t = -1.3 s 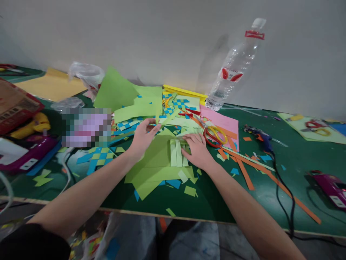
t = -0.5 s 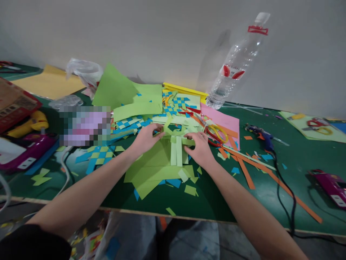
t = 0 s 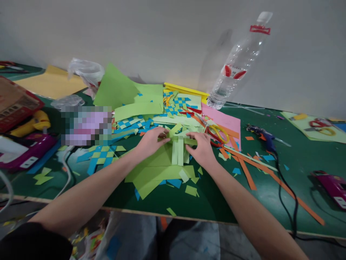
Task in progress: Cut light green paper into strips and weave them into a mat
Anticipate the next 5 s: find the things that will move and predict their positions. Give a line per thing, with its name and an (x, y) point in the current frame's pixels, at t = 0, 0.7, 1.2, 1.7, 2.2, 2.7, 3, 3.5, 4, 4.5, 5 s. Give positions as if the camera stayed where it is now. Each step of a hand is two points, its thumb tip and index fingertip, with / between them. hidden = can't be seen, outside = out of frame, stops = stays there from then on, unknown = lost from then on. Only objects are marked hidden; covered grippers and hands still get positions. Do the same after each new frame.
lime green paper strip: (175, 131) (177, 133) (172, 135) (171, 135) (168, 135) (167, 137) (166, 135) (165, 136) (164, 138) (165, 139) (167, 139)
left hand: (169, 140)/(169, 135) (173, 144)/(172, 138) (174, 146)/(173, 141) (174, 147)/(173, 143) (174, 148)/(173, 146) (173, 148)/(175, 142) (176, 140)/(173, 135) (173, 143)/(173, 138) (170, 147)/(174, 142) stops
right hand: (187, 144)/(186, 136) (188, 143)/(187, 133) (179, 151)/(180, 135) (176, 159)/(175, 138) (175, 158)/(174, 138) (175, 159)/(175, 145) (176, 159)/(174, 149) (175, 159)/(174, 149) (174, 161)/(174, 149) (175, 164)/(179, 162) (175, 163)/(176, 159)

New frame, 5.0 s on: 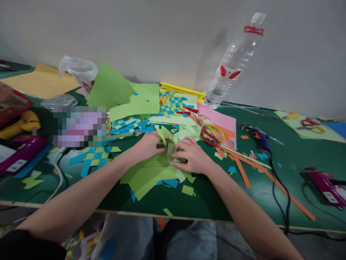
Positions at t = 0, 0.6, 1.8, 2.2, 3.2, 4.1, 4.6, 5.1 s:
lime green paper strip: (163, 139) (168, 140) (174, 137) (177, 146) (176, 146) (179, 148) stops
left hand: (166, 148)/(170, 143) (169, 146)/(168, 144) (164, 143)/(169, 139) (170, 147)/(169, 140) (166, 144)/(170, 140) (174, 154)/(179, 143) (173, 152)/(178, 146) (173, 152)/(177, 149)
right hand: (171, 163)/(172, 159) (174, 152)/(177, 154) (174, 153)/(173, 133) (179, 151)/(171, 135) (182, 148)/(175, 146) (185, 150)/(186, 148) (186, 152)/(189, 150) (186, 151)/(190, 151)

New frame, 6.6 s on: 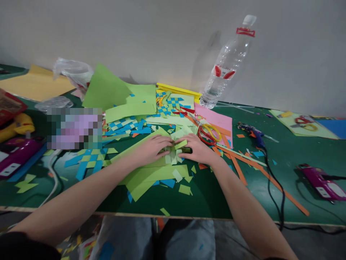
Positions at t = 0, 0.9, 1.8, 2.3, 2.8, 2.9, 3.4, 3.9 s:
left hand: (170, 153)/(174, 148) (169, 152)/(173, 148) (170, 153)/(174, 149) (170, 152)/(174, 149) (169, 152)/(174, 148) (169, 152)/(174, 146) (162, 148)/(171, 137) (163, 147)/(171, 138)
right hand: (178, 156)/(177, 151) (182, 145)/(176, 138) (182, 146)/(176, 142) (179, 141)/(179, 145) (184, 137)/(177, 143) (183, 139)/(177, 143) (183, 156)/(181, 139) (185, 151)/(180, 141)

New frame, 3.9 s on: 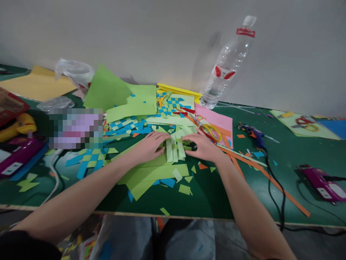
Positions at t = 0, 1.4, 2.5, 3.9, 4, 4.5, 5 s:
left hand: (164, 147)/(171, 138) (174, 169)/(186, 157) (169, 150)/(170, 133) (167, 149)/(175, 144) stops
right hand: (185, 151)/(180, 141) (184, 149)/(175, 136) (184, 147)/(176, 136) (184, 146)/(183, 145) (184, 146)/(183, 145) (184, 146)/(187, 149) (187, 153)/(190, 150)

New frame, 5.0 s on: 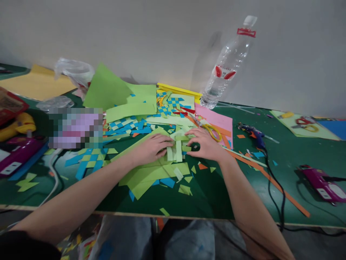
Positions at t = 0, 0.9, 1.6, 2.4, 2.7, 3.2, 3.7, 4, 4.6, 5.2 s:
left hand: (167, 149)/(174, 147) (169, 152)/(174, 139) (164, 147)/(173, 137) (164, 145)/(172, 137) (170, 149)/(173, 139) (171, 149)/(173, 139) (166, 145)/(174, 140) (167, 145)/(174, 141) (169, 147)/(173, 140) (169, 149)/(172, 144)
right hand: (187, 153)/(190, 150) (189, 146)/(187, 144) (186, 150)/(180, 136) (179, 153)/(172, 139) (181, 151)/(177, 137) (182, 150)/(179, 141) (187, 150)/(180, 142) (186, 149)/(181, 143) (185, 146)/(179, 138) (178, 154)/(174, 141)

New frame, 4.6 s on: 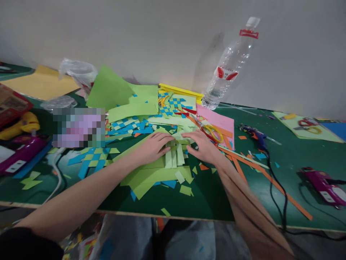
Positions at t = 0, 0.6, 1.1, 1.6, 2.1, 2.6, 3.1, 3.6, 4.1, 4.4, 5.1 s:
left hand: (171, 147)/(175, 140) (171, 149)/(173, 144) (172, 152)/(174, 140) (173, 158)/(176, 144) (173, 155)/(176, 142) (172, 156)/(177, 142) (165, 144)/(171, 138) (172, 152)/(173, 140) (172, 154)/(174, 142) (172, 154)/(175, 142) (161, 144)/(170, 139)
right hand: (186, 147)/(181, 138) (179, 154)/(176, 142) (184, 148)/(181, 141) (187, 145)/(182, 142) (188, 143)/(183, 142) (191, 142)/(187, 144) (183, 152)/(183, 145) (181, 156)/(181, 144) (179, 156)/(179, 144) (179, 156)/(177, 144) (181, 151)/(178, 142)

